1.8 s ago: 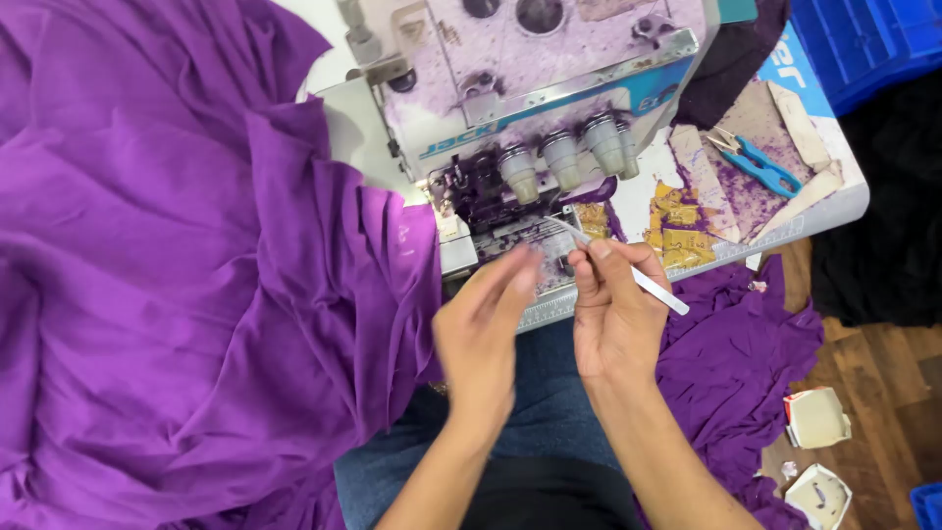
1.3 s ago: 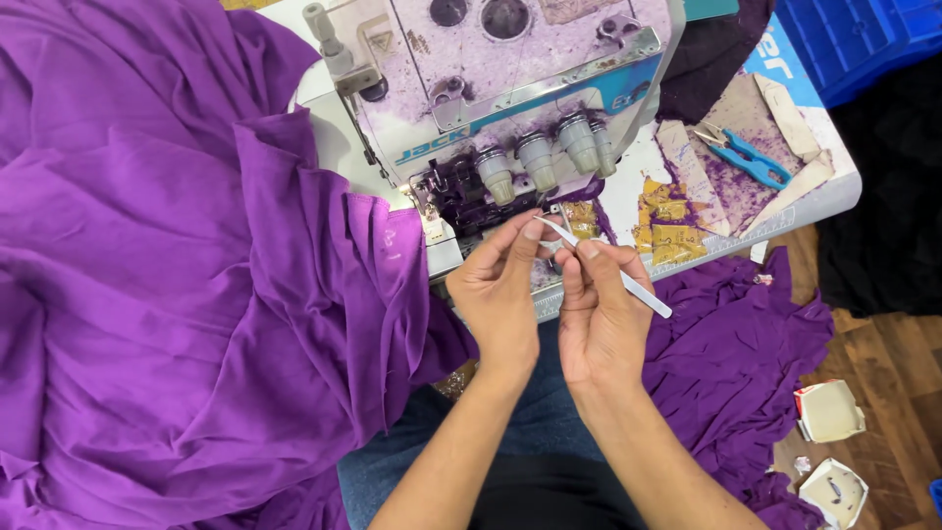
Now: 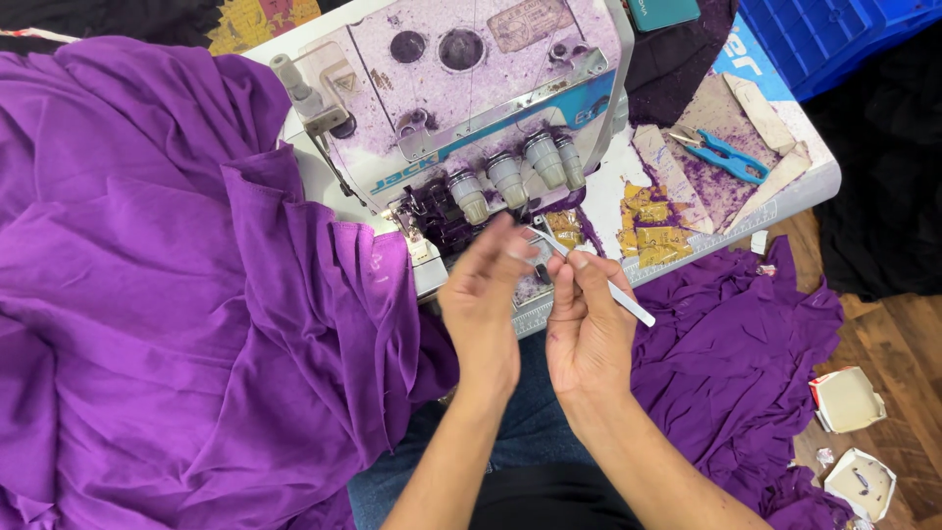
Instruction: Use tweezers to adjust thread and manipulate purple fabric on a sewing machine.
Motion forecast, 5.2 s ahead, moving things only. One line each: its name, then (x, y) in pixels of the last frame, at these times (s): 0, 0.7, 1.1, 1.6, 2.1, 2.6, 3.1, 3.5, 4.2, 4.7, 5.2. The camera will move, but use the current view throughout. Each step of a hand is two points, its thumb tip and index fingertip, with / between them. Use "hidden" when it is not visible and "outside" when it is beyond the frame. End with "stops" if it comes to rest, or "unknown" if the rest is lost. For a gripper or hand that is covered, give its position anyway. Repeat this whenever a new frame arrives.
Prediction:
metal tweezers: (592, 272) (569, 274) (511, 230) (503, 231) (502, 231) (503, 237) (504, 237) (502, 231) (507, 331) (538, 341) (534, 342)
left hand: (516, 248)/(509, 223) (561, 230)/(563, 212) (499, 244)/(492, 208) (506, 259)/(492, 214) (509, 257)/(495, 212) (508, 258)/(494, 216) (509, 259)/(495, 216) (508, 255)/(491, 218) (453, 264)/(462, 255) (482, 309)/(488, 289) (473, 309)/(477, 295)
right hand: (584, 261)/(585, 261) (572, 256)/(556, 250) (509, 220)/(504, 202) (499, 213)/(497, 192) (501, 211)/(499, 193) (499, 214)/(495, 198) (500, 219)/(493, 202) (498, 211)/(494, 196) (498, 336)/(492, 319) (535, 339)/(516, 322) (531, 341)/(510, 328)

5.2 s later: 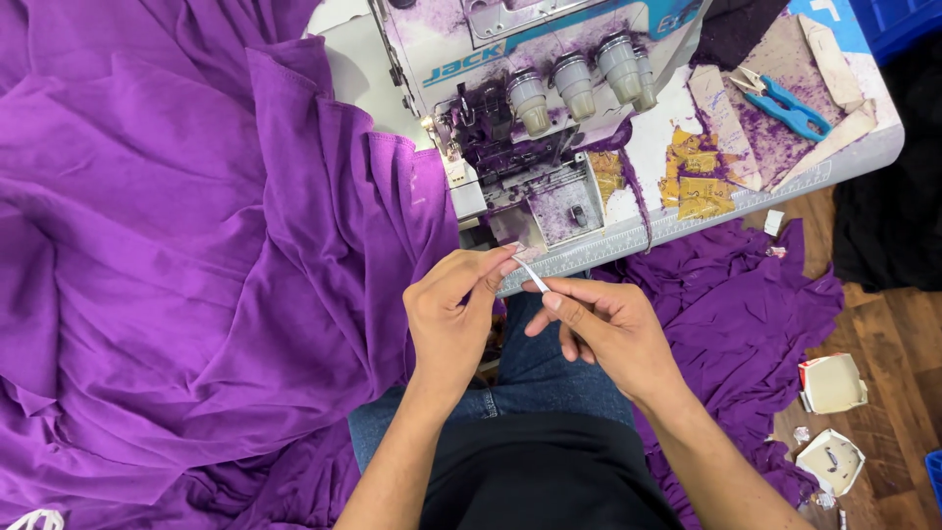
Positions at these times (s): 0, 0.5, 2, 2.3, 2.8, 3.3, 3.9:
metal tweezers: (555, 302) (562, 310) (582, 219) (576, 219) (575, 218) (566, 213) (574, 219)
left hand: (501, 260)/(508, 245) (509, 270)/(508, 244) (540, 294)/(560, 236) (540, 294)/(560, 234) (544, 295)/(562, 229) (542, 296)/(556, 227) (545, 294)/(559, 238)
right hand: (553, 300)/(530, 285) (556, 295)/(537, 299) (576, 217)/(570, 196) (573, 218)/(564, 200) (569, 217)/(563, 200) (561, 216)/(560, 199) (565, 223)/(566, 224)

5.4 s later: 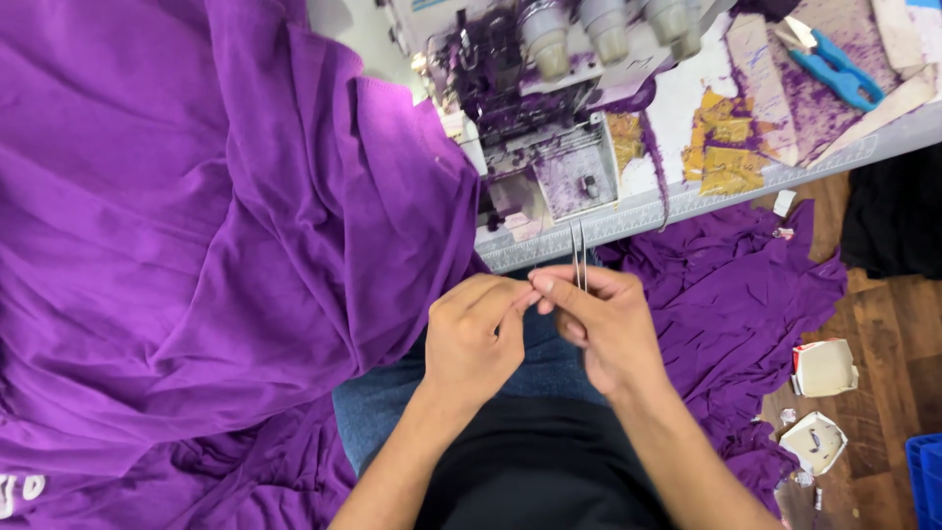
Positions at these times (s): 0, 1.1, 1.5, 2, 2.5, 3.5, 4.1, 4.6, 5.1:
metal tweezers: (581, 283) (595, 281) (550, 183) (536, 185) (518, 186) (591, 252) (566, 209) (543, 175) (555, 257)
left hand: (517, 291)/(524, 285) (526, 273)/(525, 263) (385, 106)/(384, 101) (392, 119)/(397, 114) (391, 125)/(392, 119) (385, 127)/(389, 124) (513, 268)/(504, 267) (552, 301)/(543, 297) (527, 287)/(518, 286)
right hand: (546, 282)/(537, 276) (568, 262)/(554, 240) (539, 180)/(534, 175) (525, 190)/(538, 170) (512, 187)/(515, 173) (570, 243)/(580, 223) (542, 193)/(551, 167) (529, 170)/(530, 150) (538, 257)/(536, 226)

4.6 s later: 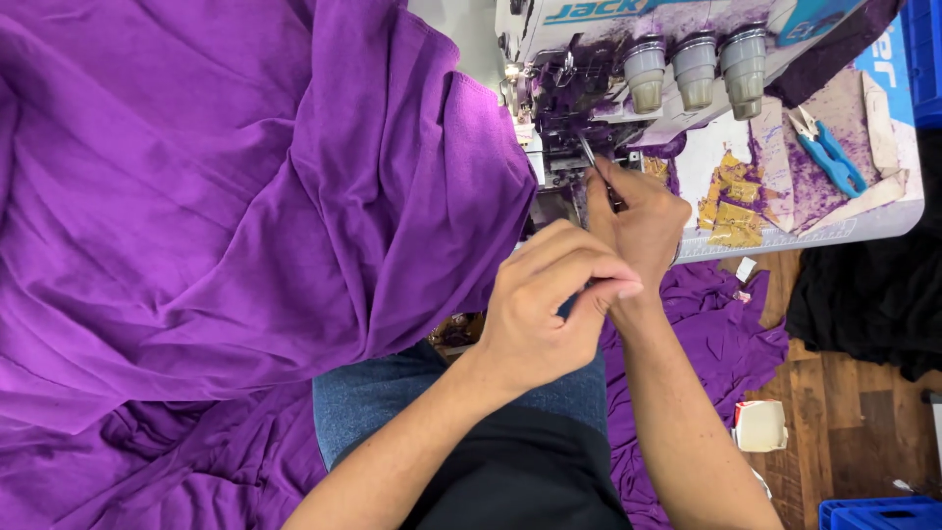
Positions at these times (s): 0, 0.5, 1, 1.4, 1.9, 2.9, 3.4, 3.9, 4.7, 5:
metal tweezers: (605, 180) (601, 256) (632, 279) (584, 350) (584, 330) (594, 328) (620, 322) (611, 206) (615, 180) (614, 168)
large purple fabric: (262, 180) (262, 180) (262, 180) (262, 180) (262, 180) (262, 180) (262, 180) (277, 168) (292, 155) (290, 152)
left hand: (624, 283)/(624, 275) (602, 267)/(596, 263) (557, 255)/(555, 258) (561, 254)/(567, 266) (552, 250)/(566, 250) (578, 253)/(584, 242) (542, 225)/(549, 221) (402, 202)/(367, 163) (409, 191)/(374, 157) (407, 189)/(373, 158)
right hand: (593, 172)/(599, 154) (584, 254)/(589, 225) (614, 276)/(623, 245) (565, 346)/(557, 331) (586, 309)/(560, 292) (601, 303)/(578, 299) (631, 287)/(611, 275) (615, 174)/(605, 164) (613, 161)/(607, 150) (610, 159)/(600, 150)

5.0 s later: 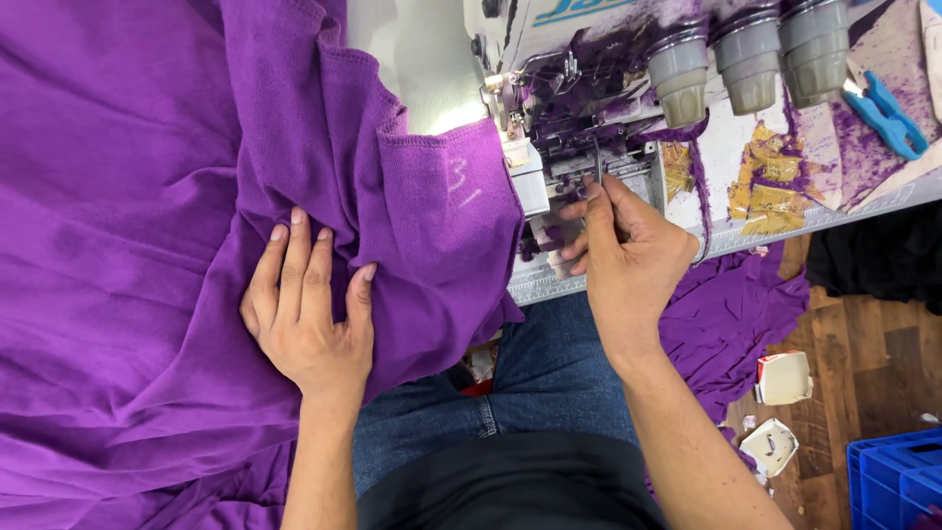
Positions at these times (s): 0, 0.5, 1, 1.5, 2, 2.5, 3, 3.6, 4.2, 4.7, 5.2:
metal tweezers: (599, 194) (595, 199) (593, 233) (594, 236) (639, 328) (636, 332) (677, 310) (612, 223) stops
large purple fabric: (235, 236) (221, 240) (221, 250) (223, 249) (238, 217) stops
left hand: (370, 260)/(325, 232) (366, 265)/(322, 238) (364, 269)/(319, 241) (362, 268)/(318, 240) (345, 266)/(323, 251) (596, 245)/(602, 223) (601, 233)/(604, 215) (353, 247)/(353, 245) stops
right hand: (593, 187)/(581, 174) (590, 200)/(589, 180) (588, 203)/(577, 188) (585, 196)/(574, 185) (636, 266)/(608, 268) (634, 287)/(603, 287) (684, 258)/(656, 253) (608, 177)/(585, 182) stops

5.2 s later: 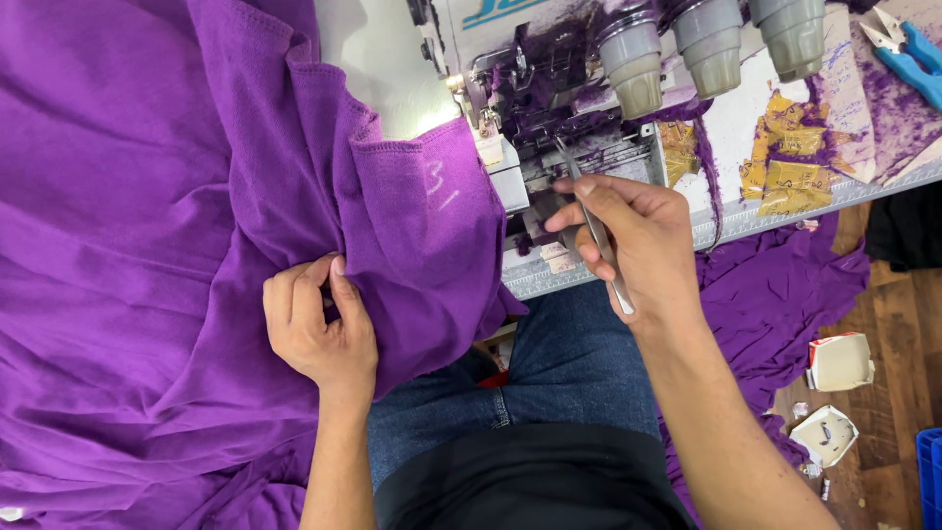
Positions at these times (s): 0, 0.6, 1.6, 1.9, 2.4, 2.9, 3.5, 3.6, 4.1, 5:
right hand: (586, 184)/(563, 188) (584, 199)/(571, 192) (577, 192)/(566, 188) (576, 193)/(565, 187) (580, 192)/(568, 183) (577, 190)/(565, 181) (574, 189)/(562, 179) (572, 189)/(562, 178) (570, 196)/(556, 192) (566, 194)/(556, 187)

